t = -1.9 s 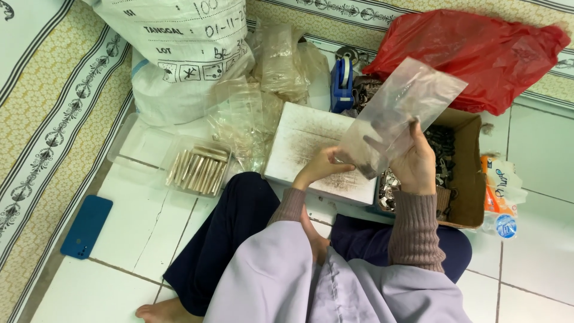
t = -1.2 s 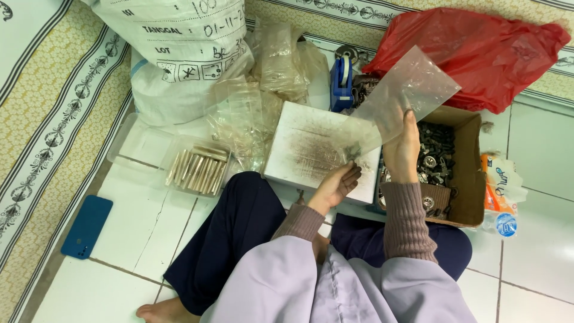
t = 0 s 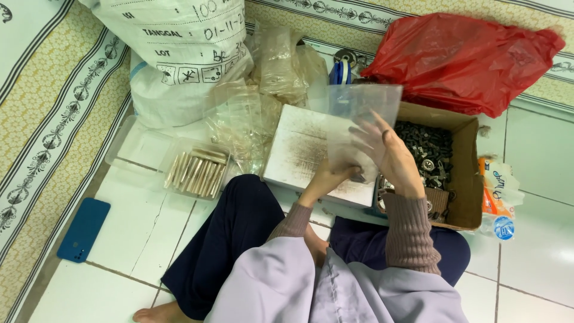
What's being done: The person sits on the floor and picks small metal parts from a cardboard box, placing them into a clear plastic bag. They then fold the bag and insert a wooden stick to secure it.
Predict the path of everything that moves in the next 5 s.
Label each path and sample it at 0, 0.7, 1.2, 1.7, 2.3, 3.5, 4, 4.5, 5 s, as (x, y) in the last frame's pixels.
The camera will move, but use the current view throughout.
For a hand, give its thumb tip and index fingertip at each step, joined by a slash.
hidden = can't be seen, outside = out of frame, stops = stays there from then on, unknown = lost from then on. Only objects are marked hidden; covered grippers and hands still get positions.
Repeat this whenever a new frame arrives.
clear plastic bag: (361, 127) (329, 131) (337, 134) (341, 122) (346, 150) (351, 152) (349, 161) (350, 159) (348, 166)
left hand: (361, 171)/(357, 160) (345, 149)/(343, 138) (333, 136)/(338, 128) (347, 139)/(353, 135) (336, 155)/(334, 141) (342, 152)/(346, 146) (321, 141)/(332, 139) (342, 153)/(339, 145) (334, 157)/(336, 150)
right hand: (386, 130)/(368, 107) (364, 148)/(359, 144) (370, 146)/(368, 140) (335, 169)/(335, 154) (342, 163)/(344, 145) (365, 156)/(359, 147) (379, 161)/(372, 162) (384, 152)/(385, 138) (366, 161)/(366, 155)

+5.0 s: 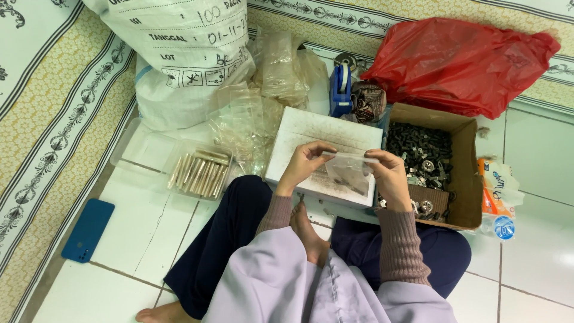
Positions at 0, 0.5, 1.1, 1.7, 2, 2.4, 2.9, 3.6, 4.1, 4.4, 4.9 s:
clear plastic bag: (348, 166) (349, 171) (350, 163) (350, 163) (353, 161) (352, 162) (348, 163) (349, 163) (344, 158) (343, 155) (348, 158)
left hand: (334, 157)/(337, 150) (325, 158)/(346, 140) (343, 153)/(345, 151) (337, 159)/(347, 149) (339, 156)/(346, 147) (341, 154)/(349, 147) (330, 155)/(337, 159) (341, 160)/(342, 150) (347, 164)/(349, 152) (346, 153)/(350, 151) (343, 153)/(350, 144)
right hand: (366, 161)/(366, 155) (374, 166)/(379, 172) (386, 160)/(376, 145) (369, 161)/(369, 151) (375, 156)/(376, 148) (367, 161)/(368, 152) (368, 164)/(359, 158) (359, 161)/(361, 151) (362, 157)/(365, 156) (366, 156)/(357, 155) (357, 158)/(356, 152)

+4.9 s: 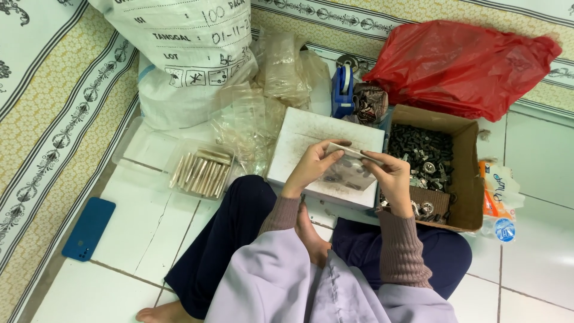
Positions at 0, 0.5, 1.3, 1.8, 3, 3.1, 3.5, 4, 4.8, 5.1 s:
clear plastic bag: (351, 159) (345, 154) (350, 156) (342, 151) (351, 152) (351, 151) (349, 153) (335, 152) (309, 143) (310, 144)
left hand: (345, 154)/(353, 145) (342, 155)/(341, 128) (345, 151)/(351, 159) (338, 149)/(335, 161) (346, 153)/(347, 159) (346, 153)/(348, 155) (348, 153)/(349, 151) (339, 153)/(338, 152) (311, 144)/(311, 145) (312, 146)/(311, 146)
right hand: (359, 158)/(358, 152) (368, 154)/(359, 151) (361, 160)/(360, 151) (362, 156)/(352, 149) (359, 159)/(360, 148) (359, 160)/(359, 148) (355, 159)/(356, 148) (341, 155)/(343, 144) (350, 101)/(356, 103) (348, 99)/(351, 104)

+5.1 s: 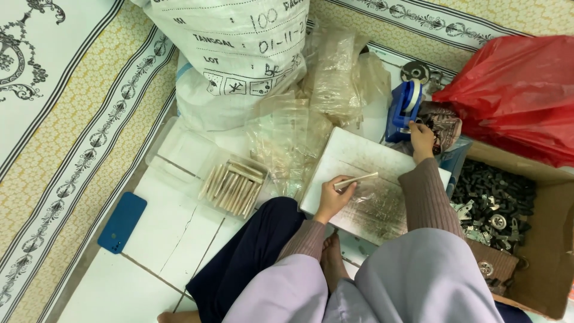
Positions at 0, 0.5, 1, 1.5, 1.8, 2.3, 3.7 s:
clear plastic bag: (356, 179) (355, 182) (355, 180) (354, 179) (354, 177) (357, 179) (416, 236)
piece of clear tape: hidden hidden hidden (397, 144) (402, 140) (409, 194) hidden
left hand: (357, 183)/(357, 182) (356, 184)/(356, 184) (356, 183)/(356, 182) (356, 181)/(356, 181) (356, 181)/(356, 180) (359, 182)/(359, 177) (412, 245)/(422, 234)
right hand: (409, 119)/(410, 123) (414, 120)/(413, 124) (407, 139)/(409, 142) (406, 142)/(408, 146) (408, 141)/(411, 142) (406, 198)/(408, 195) (420, 249)/(418, 241)

